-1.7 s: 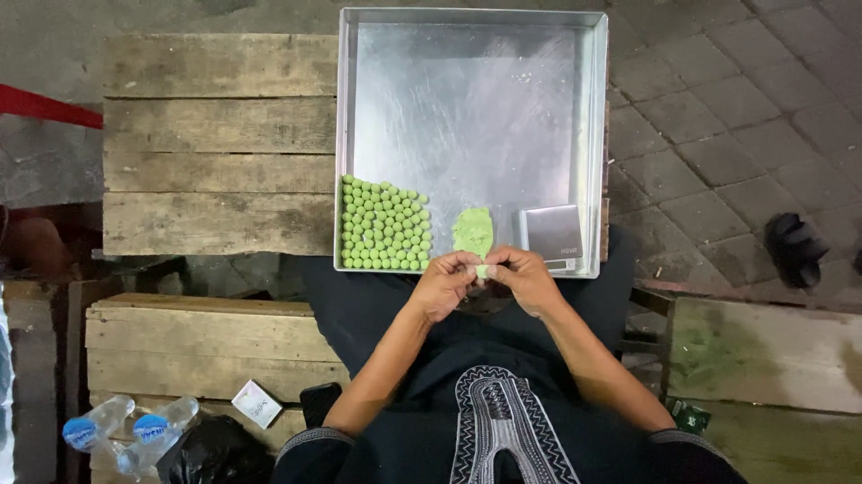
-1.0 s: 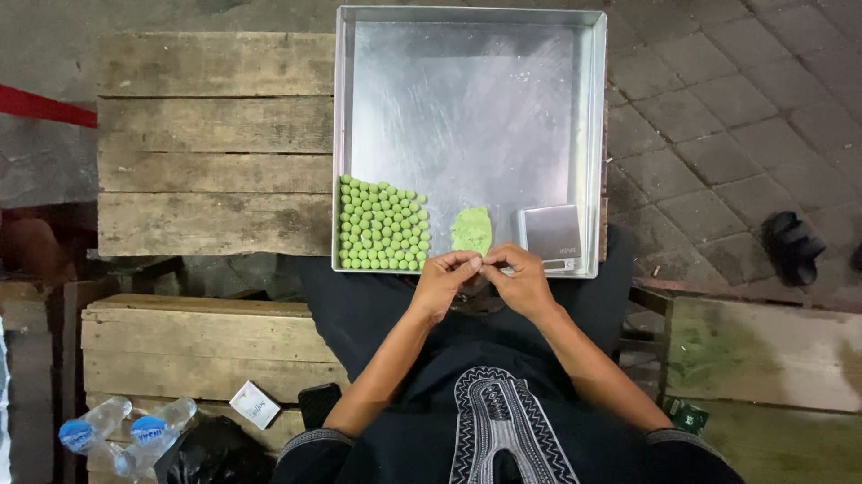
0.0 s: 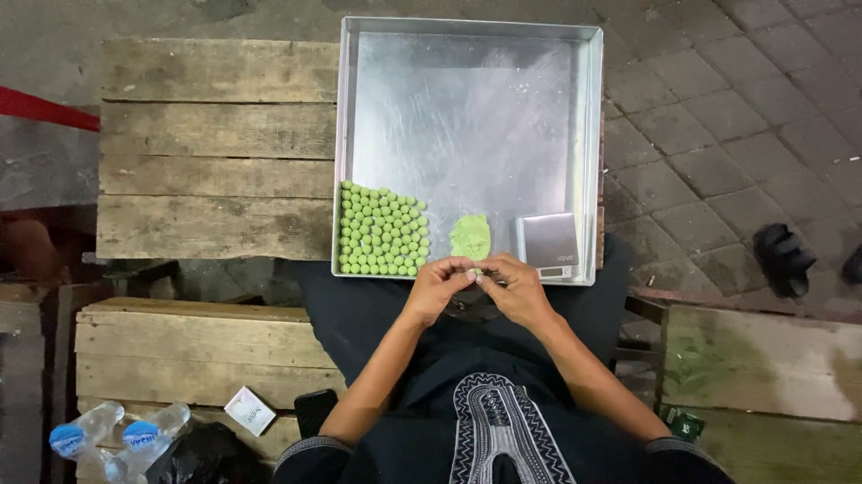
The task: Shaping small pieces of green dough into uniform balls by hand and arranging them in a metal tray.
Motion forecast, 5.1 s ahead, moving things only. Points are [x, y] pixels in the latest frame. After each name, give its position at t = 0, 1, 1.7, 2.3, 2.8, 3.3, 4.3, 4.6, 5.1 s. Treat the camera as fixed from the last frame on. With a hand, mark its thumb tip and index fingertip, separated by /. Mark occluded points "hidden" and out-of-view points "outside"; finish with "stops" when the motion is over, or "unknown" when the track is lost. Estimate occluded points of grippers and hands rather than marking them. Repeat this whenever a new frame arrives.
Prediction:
left hand: [477, 272]/[475, 263] [460, 270]/[458, 257] [472, 264]/[464, 262] [470, 265]/[469, 264] [469, 269]/[467, 256] [469, 265]/[471, 266] [474, 266]/[479, 263] [466, 264]/[470, 258] [472, 264]/[471, 255]
right hand: [479, 275]/[477, 264] [479, 253]/[473, 253] [470, 273]/[467, 265] stops

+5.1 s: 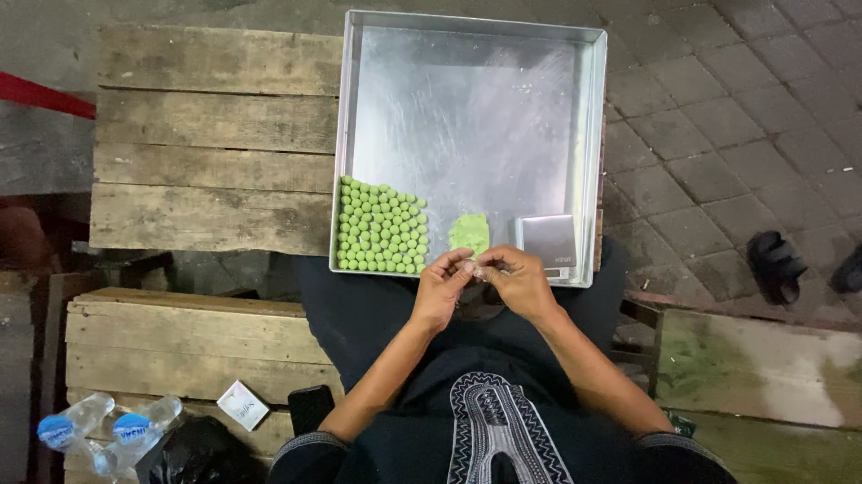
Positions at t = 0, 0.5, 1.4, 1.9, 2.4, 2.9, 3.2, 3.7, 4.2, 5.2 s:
left hand: [472, 263]/[471, 254] [466, 260]/[467, 259] [472, 262]/[478, 262] [477, 261]/[482, 255] [466, 261]/[474, 263] [476, 267]/[483, 272] [476, 264]/[487, 266] [474, 265]/[478, 259] [475, 263]/[471, 259] [488, 289]/[489, 234]
right hand: [476, 270]/[476, 261] [475, 272]/[471, 266] [482, 270]/[476, 264] [474, 273]/[475, 262] [474, 273]/[473, 265] [478, 271]/[478, 267] [477, 269]/[479, 264] [484, 264]/[482, 260] [475, 270]/[478, 265] [497, 234]/[490, 207]

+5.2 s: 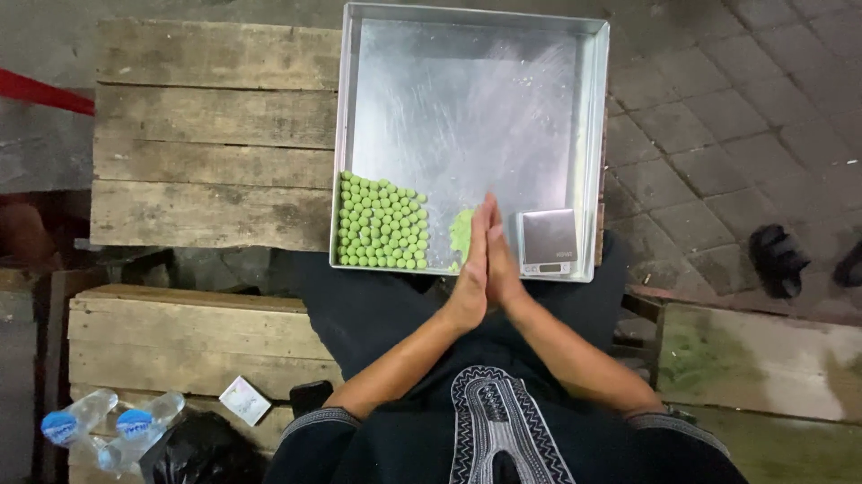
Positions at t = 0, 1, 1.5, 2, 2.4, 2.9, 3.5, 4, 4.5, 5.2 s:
left hand: [490, 284]/[491, 228] [526, 326]/[530, 250] [551, 378]/[562, 280] [541, 338]/[543, 246] [544, 331]/[541, 244] [518, 306]/[504, 229] [559, 353]/[552, 248] [537, 302]/[534, 230] [520, 287]/[507, 213] [457, 234]/[498, 230]
right hand: [498, 228]/[492, 202] [544, 237]/[491, 231] [524, 242]/[466, 239] [539, 258]/[475, 251] [549, 310]/[481, 244] [525, 253]/[458, 249] [537, 241]/[494, 206] [526, 247]/[477, 223] [524, 250]/[480, 225] [478, 264]/[493, 205]

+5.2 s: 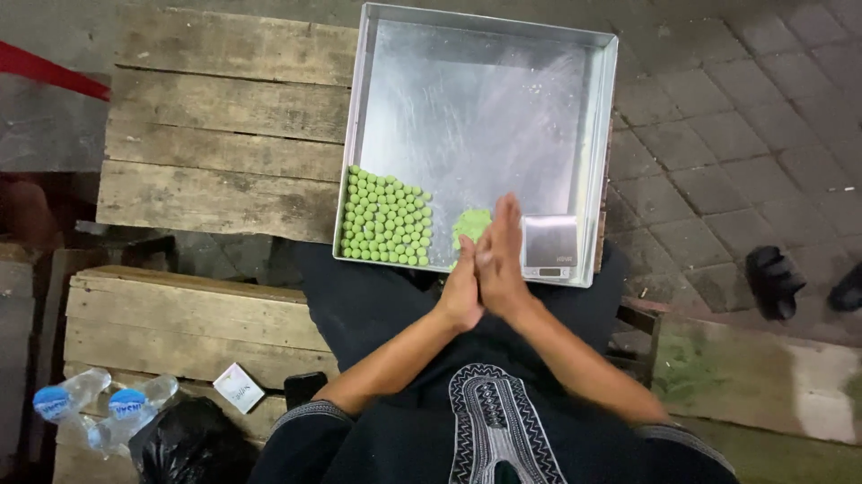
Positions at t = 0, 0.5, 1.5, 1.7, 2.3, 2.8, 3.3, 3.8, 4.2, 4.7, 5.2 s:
small green dough ball: hidden hidden hidden hidden hidden hidden hidden hidden [469, 285] [447, 208] [433, 199]
left hand: [463, 230]/[503, 230] [470, 245]/[478, 213] [541, 340]/[538, 250] [531, 304]/[525, 224] [530, 326]/[525, 247] [549, 349]/[543, 260] [543, 336]/[531, 247] [485, 267]/[495, 269] [466, 261]/[470, 253] [438, 269]/[451, 263] [425, 269]/[438, 264]
right hand: [484, 258]/[501, 203] [496, 237]/[510, 193] [542, 239]/[496, 223] [535, 246]/[473, 241] [484, 281]/[507, 232] [545, 245]/[488, 222] [526, 246]/[482, 236] [477, 232]/[511, 193] [464, 285]/[463, 253] [448, 214]/[447, 204] [439, 200]/[434, 197]

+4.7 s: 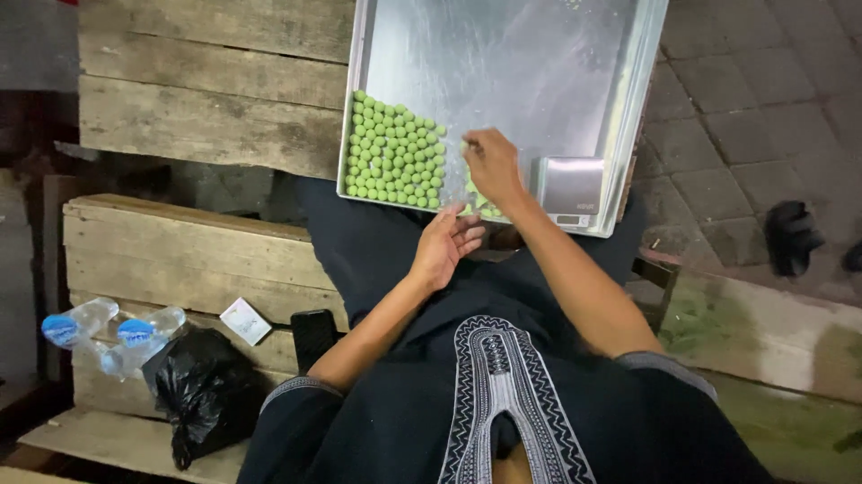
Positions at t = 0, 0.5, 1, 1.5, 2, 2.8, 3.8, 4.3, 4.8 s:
small green dough ball: [465, 144] [448, 132] stops
large green dough lump: [474, 187] [474, 187] [500, 162] [513, 159] [497, 160] [495, 167] stops
small green dough piece: hidden hidden hidden hidden hidden [568, 182] [516, 201] [503, 199] [506, 208]
left hand: [451, 211]/[464, 205] [437, 210]/[450, 206] [483, 181]/[473, 162] [491, 165]/[481, 163] [493, 187]/[486, 187] [489, 194]/[485, 182] [503, 191]/[509, 196] [502, 202]/[497, 196] [506, 213]/[497, 199]
right hand: [464, 150]/[464, 139] [454, 134]/[448, 131] [507, 178]/[506, 169] [491, 190]/[497, 152] [488, 179]/[495, 146] [582, 180]/[579, 171] [526, 205]/[525, 195] [518, 198]/[512, 189] [510, 206]/[511, 198]

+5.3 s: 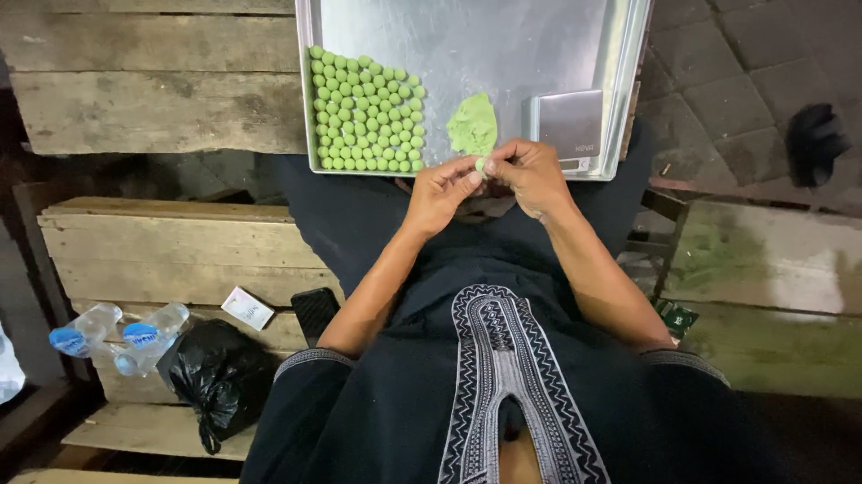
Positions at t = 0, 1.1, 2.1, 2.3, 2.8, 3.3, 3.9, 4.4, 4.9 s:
small green dough piece: [483, 167] [477, 150] [470, 156] [472, 154] [484, 162] [477, 163] [488, 167] [485, 174] [482, 181]
left hand: [478, 172]/[481, 162] [478, 165]/[470, 144] [462, 158]/[465, 148] [465, 162]/[471, 147] [478, 166]/[477, 153] [469, 158]/[467, 155] [481, 173]/[485, 157] [476, 170]/[476, 165] [476, 172]/[474, 165]
right hand: [485, 162]/[489, 157] [488, 145]/[486, 139] [480, 161]/[473, 151] [476, 162]/[474, 147] [489, 160]/[488, 142] [475, 175]/[479, 152] [489, 163]/[492, 155] [487, 172]/[484, 168] [477, 181]/[480, 168]

